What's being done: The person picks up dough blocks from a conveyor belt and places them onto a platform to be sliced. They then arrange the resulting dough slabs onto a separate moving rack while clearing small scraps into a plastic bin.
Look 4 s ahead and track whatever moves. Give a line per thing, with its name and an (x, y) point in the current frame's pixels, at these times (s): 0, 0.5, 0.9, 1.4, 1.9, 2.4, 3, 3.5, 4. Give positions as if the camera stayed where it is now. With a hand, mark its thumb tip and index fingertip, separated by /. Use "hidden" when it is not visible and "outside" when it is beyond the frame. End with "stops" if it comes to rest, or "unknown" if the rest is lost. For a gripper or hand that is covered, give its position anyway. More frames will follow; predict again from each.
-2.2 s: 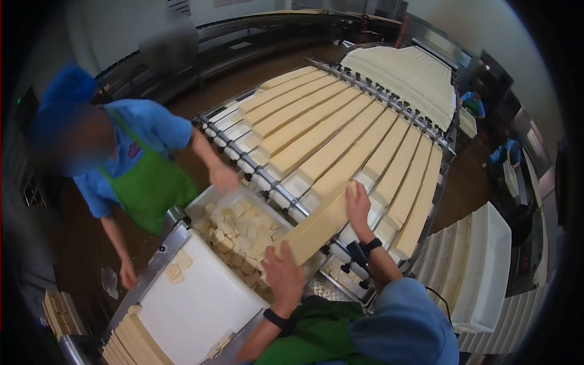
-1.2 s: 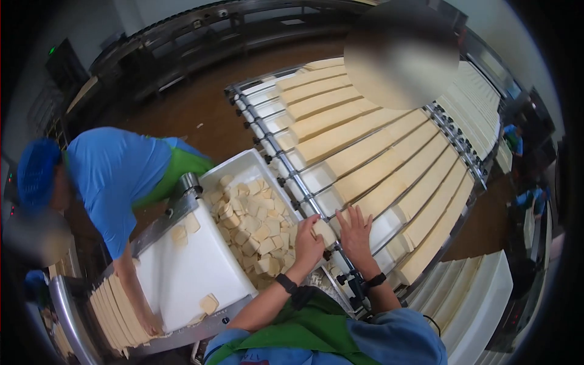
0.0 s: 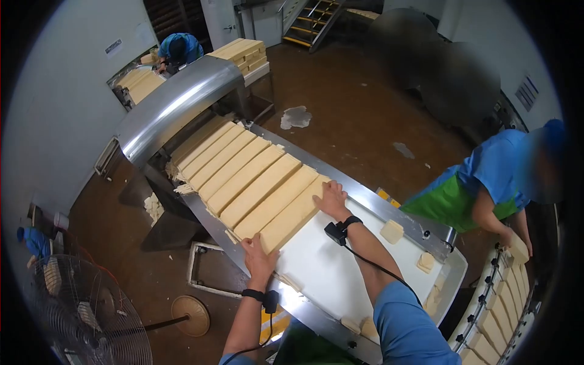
long pale sliced dough block: (294, 215) (316, 231) (376, 282) (439, 346) outside hidden outside stops
small stack of dough scraps: hidden hidden hidden hidden hidden outside (434, 364) hidden hidden
left hand: (277, 252)/(257, 233) (292, 261)/(280, 240) (328, 287)/(332, 262) (387, 326)/(401, 311) outside outside (429, 364)/(446, 354) (398, 341)/(411, 332) (391, 355)/(404, 344)
right hand: (313, 198)/(323, 184) (339, 218)/(352, 208) (392, 283)/(407, 279) (429, 343)/(443, 345) outside outside outside outside outside

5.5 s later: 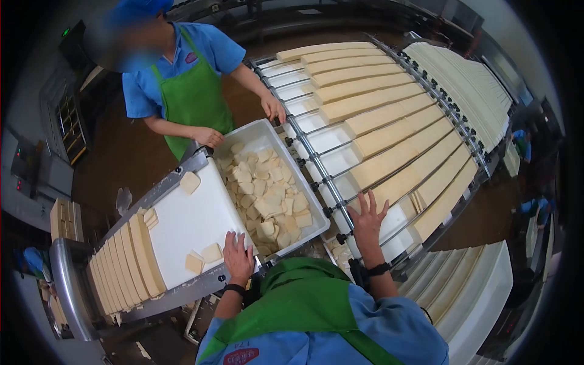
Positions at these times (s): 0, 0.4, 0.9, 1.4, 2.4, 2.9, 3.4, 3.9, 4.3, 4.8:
long pale sliced dough block: (147, 255) (147, 255) (139, 251) (142, 251) (192, 235) (363, 228) (385, 233) (409, 219) (413, 219) (407, 218)
left hand: (251, 247)/(243, 235) (206, 261)/(195, 254) (166, 281)/(149, 286) (167, 276)/(150, 280) (189, 263)/(172, 253) (323, 262)/(321, 231) (361, 260)/(359, 231) (374, 240)/(373, 219) (357, 243)/(372, 220) (277, 228)/(274, 213)
right hand: (353, 213)/(349, 209) (348, 224)/(351, 206) (173, 234)/(162, 221) (143, 224)/(142, 212) (205, 219)/(219, 201) (403, 206)/(409, 204) (397, 200)/(408, 204) (382, 225)/(397, 213) (369, 245)/(382, 222) (366, 247)/(364, 240)

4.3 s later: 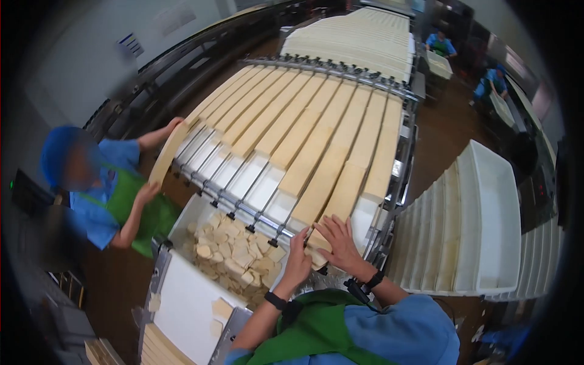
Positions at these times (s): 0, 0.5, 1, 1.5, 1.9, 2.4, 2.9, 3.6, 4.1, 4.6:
long pale sliced dough block: hidden (173, 345) (173, 345) (173, 345) (173, 345) (173, 345) (173, 345) (170, 339) (176, 327) (190, 311)
left hand: (307, 256)/(307, 230) (245, 278)/(235, 268) (243, 297)/(239, 290) (245, 297)/(238, 290) (245, 297)/(237, 290) (245, 297)/(236, 290) (202, 346)/(191, 347) (200, 352)/(189, 361) (200, 344)/(184, 348) (206, 337)/(187, 334)
right hand: (319, 251)/(315, 227) (319, 253)/(312, 250) (321, 252)/(311, 249) (321, 253)/(313, 251) (320, 250)/(313, 248) (320, 245)/(306, 235) (291, 261)/(277, 239) (157, 320)/(151, 312) (166, 303)/(161, 292) (192, 293)/(193, 276)

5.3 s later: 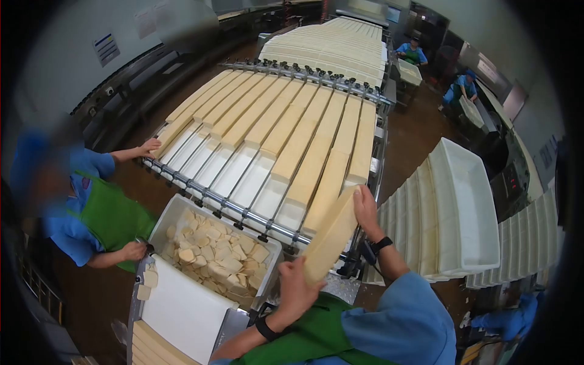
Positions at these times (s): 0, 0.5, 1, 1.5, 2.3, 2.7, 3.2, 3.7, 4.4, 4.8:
long pale sliced dough block: (330, 236) (351, 216) (355, 209) (354, 209) (341, 210) (342, 213) (337, 211) stops
left hand: (322, 284)/(302, 257) (337, 250)/(318, 234) (327, 258)/(324, 228) (236, 275)/(224, 263) (237, 289)/(235, 284) (237, 290)/(235, 285) unknown
right hand: (354, 192)/(355, 187) (351, 205)/(355, 190) (336, 256)/(335, 231) (338, 258)/(331, 254) (336, 253)/(332, 250) (338, 252)/(330, 251) (337, 252)/(331, 251) (336, 248)/(326, 245) (326, 257)/(314, 233) (173, 326)/(157, 316)

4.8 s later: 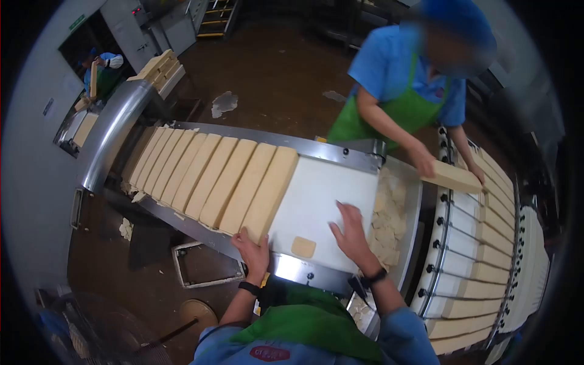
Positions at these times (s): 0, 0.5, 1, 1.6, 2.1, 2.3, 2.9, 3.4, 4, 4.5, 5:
long pale sliced dough block: (271, 193) (269, 190) (316, 208) (412, 233) (471, 244) (472, 246) (479, 245) (475, 246) stops
long pale sliced dough block: hidden hidden hidden hidden hidden hidden (315, 193) (263, 186) (256, 186) (320, 208) (458, 253)
left hand: (265, 238)/(244, 227) (273, 236)/(248, 221) (292, 240)/(280, 215) (355, 243)/(360, 220) (455, 247)/(464, 225) (456, 238)/(457, 221) (439, 231)/(442, 217) (253, 230)/(231, 224) (261, 229)/(239, 216) (290, 236)/(276, 210) (399, 253)/(411, 231)
right hand: (332, 225)/(340, 204) (283, 163)/(289, 151) (345, 196)/(360, 190) (422, 230)/(437, 230) (473, 245)/(478, 247) (472, 245)/(481, 248) (449, 239)/(462, 229) (320, 186)/(321, 171) (276, 164)/(287, 154) (338, 203)/(354, 198) (454, 255)/(463, 257)

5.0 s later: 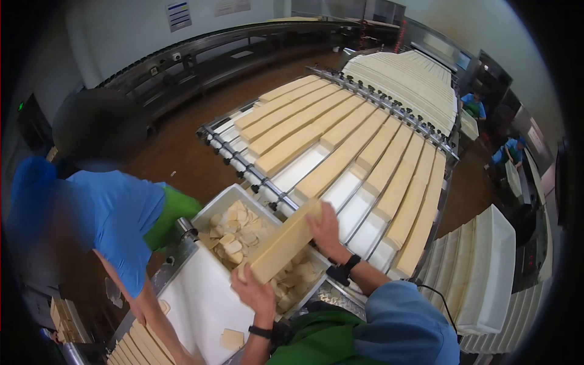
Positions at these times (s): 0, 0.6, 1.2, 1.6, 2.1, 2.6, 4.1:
long pale sliced dough block: (282, 245) (335, 195) (344, 181) (333, 189) hidden hidden (339, 192)
long pale sliced dough block: hidden hidden (164, 345) (164, 345) (163, 348) (169, 347) (348, 219)
left hand: (265, 281)/(245, 265) (313, 213)/(299, 200) (316, 213)/(307, 193) (239, 283)/(222, 273) outside (196, 361)/outside (339, 244)/(323, 225)
right hand: (307, 216)/(319, 202) (341, 171)/(353, 168) (319, 213)/(322, 192) (297, 220)/(296, 197) (159, 327)/(147, 316) (156, 323)/(149, 311) (353, 192)/(364, 191)

